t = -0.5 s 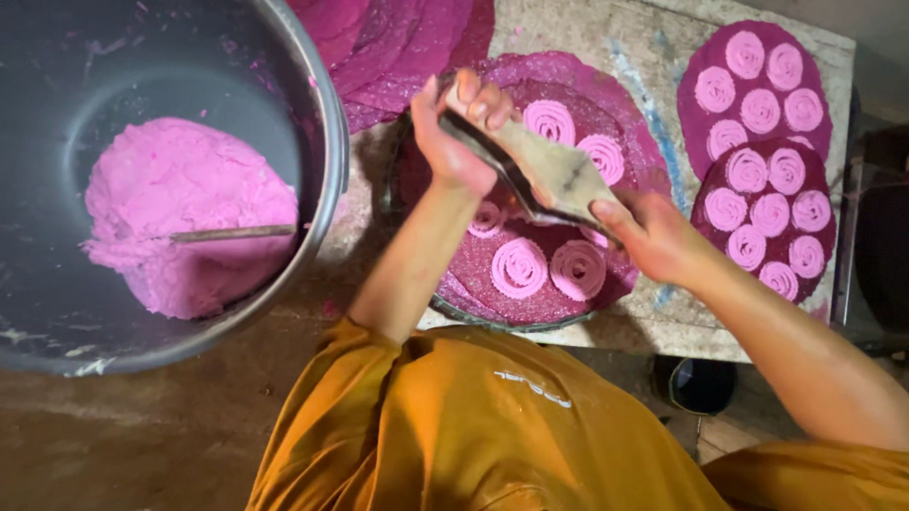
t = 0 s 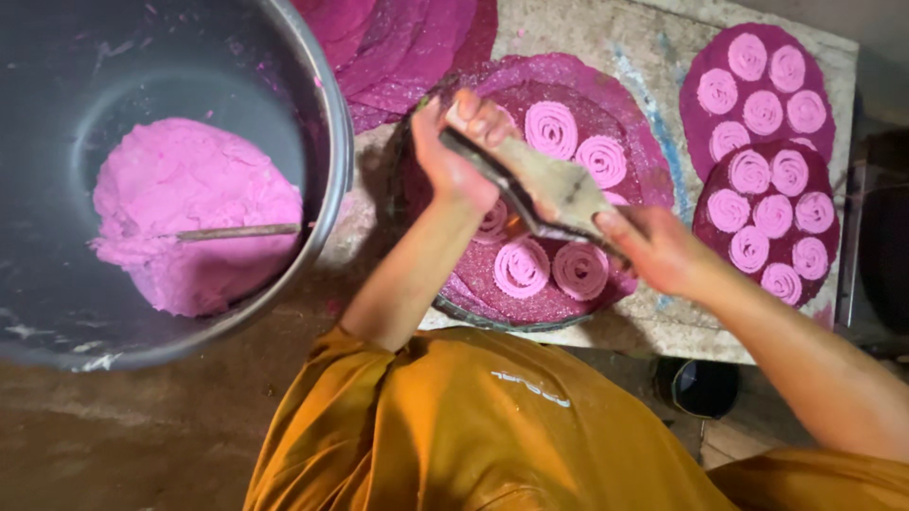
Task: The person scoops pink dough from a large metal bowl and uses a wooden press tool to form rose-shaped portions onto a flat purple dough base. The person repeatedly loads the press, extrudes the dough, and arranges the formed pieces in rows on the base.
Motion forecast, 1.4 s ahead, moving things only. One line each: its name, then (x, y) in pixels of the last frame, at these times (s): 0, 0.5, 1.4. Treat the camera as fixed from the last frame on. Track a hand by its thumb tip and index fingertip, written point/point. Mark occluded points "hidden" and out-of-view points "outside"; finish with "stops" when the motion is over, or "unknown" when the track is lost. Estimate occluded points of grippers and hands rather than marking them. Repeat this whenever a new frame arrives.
wooden dough press: (540, 182) (510, 173) (581, 77)
left hand: (435, 97)/(461, 122) (404, 79)/(434, 105) (505, 152)/(512, 138)
right hand: (602, 216)/(603, 242) (572, 212)/(572, 239) (648, 144)/(619, 190)

